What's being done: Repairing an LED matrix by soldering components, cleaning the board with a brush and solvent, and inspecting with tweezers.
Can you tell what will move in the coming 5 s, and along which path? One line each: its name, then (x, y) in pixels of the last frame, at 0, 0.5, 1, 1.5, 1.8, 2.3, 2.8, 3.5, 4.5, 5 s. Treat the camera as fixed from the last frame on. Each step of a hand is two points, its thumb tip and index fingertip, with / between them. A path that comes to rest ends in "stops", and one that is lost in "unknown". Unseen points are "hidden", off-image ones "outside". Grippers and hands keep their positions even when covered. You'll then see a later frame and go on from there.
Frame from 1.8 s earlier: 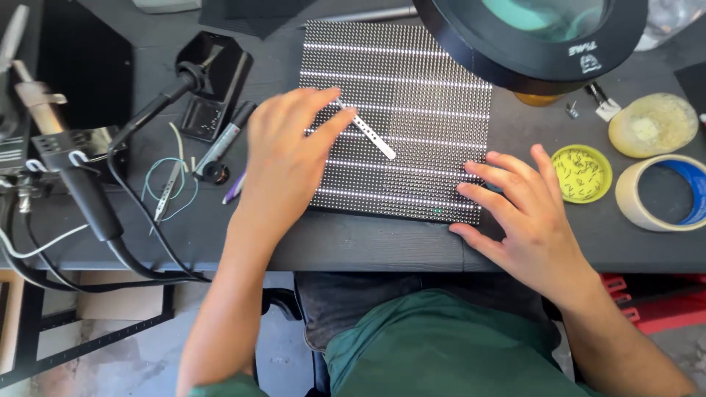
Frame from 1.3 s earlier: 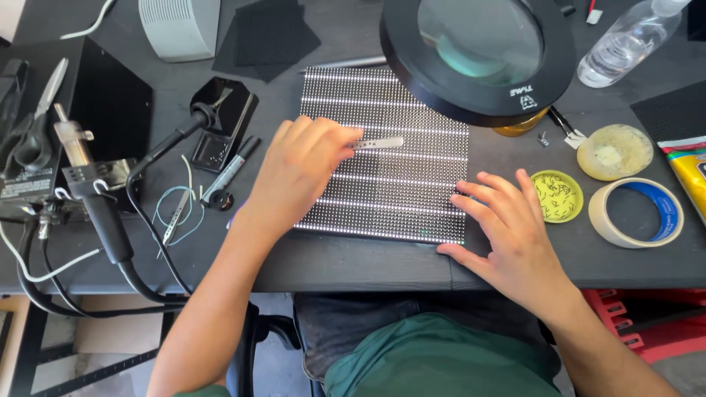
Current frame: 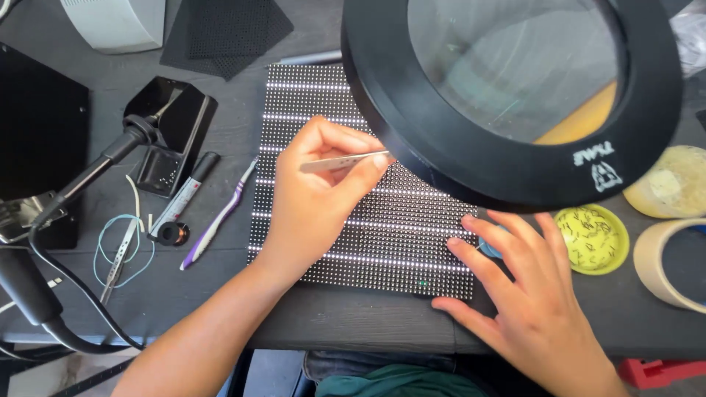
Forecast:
curved metal tweezers: (359, 159) (338, 161) (341, 165) (345, 166) (345, 164) (349, 166) (350, 165) (354, 166) (356, 166) (363, 198)
left hand: (384, 159)/(362, 154) (380, 157)/(380, 140) (381, 159)/(383, 147) (384, 158)/(386, 147) (382, 157)/(382, 133) (386, 156)/(379, 154) (385, 160)/(365, 168) (390, 157)/(366, 167) (383, 161)/(368, 170) (384, 202)/(392, 201)
right hand: (434, 299)/(454, 247) (438, 307)/(456, 250) (437, 308)/(456, 251) (436, 308)/(455, 250) (437, 309)/(456, 250) (436, 310)/(458, 252) (440, 310)/(456, 251) (439, 311)/(456, 253) (439, 314)/(457, 255) (445, 298)/(448, 260)

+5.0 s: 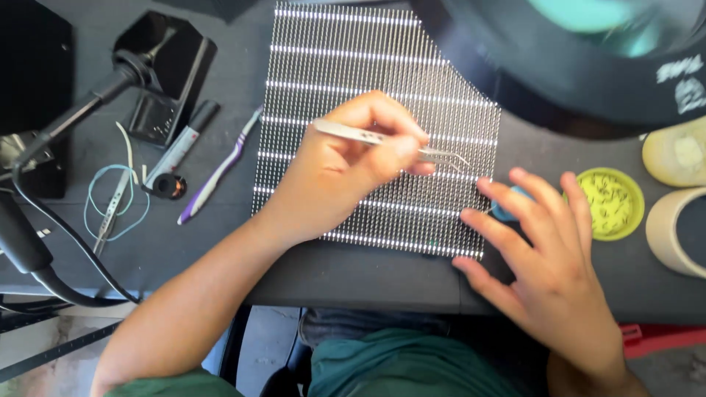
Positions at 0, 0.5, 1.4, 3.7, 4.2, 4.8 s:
curved metal tweezers: (388, 142) (395, 218) (388, 239) (390, 251) (391, 237) (385, 240)
left hand: (412, 145)/(420, 146) (405, 223)/(423, 220) (399, 241)/(414, 239) (397, 258)/(408, 254) (401, 240)/(414, 236) (389, 241)/(405, 236)
right hand: (459, 258)/(467, 217) (462, 246)/(468, 209) (449, 246)/(460, 207) (547, 260)/(543, 244) (455, 238)/(462, 222) (450, 236)/(455, 222)

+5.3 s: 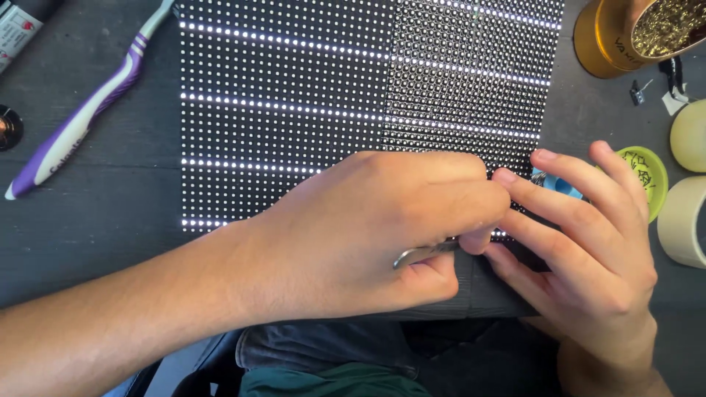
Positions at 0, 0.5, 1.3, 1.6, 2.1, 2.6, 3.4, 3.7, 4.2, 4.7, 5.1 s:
curved metal tweezers: (430, 250) (442, 241) (443, 234) (446, 230) (445, 234) (445, 230) (447, 233) stops
left hand: (438, 253)/(463, 248) (435, 247)/(474, 245) (434, 239)/(469, 238) (433, 239)/(470, 238) (437, 243)/(472, 240) stops

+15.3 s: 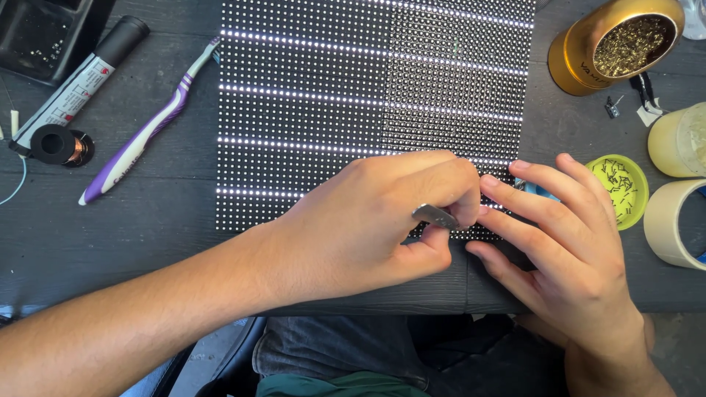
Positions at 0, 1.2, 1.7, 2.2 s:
curved metal tweezers: (437, 216) (428, 235) (426, 234) (421, 237)
left hand: (432, 231)/(456, 226) (428, 247)/(450, 237) (431, 252)/(444, 244) (426, 261)/(440, 258)
right hand: (477, 242)/(482, 212) (472, 238)/(478, 215) (472, 253)/(477, 227) unknown

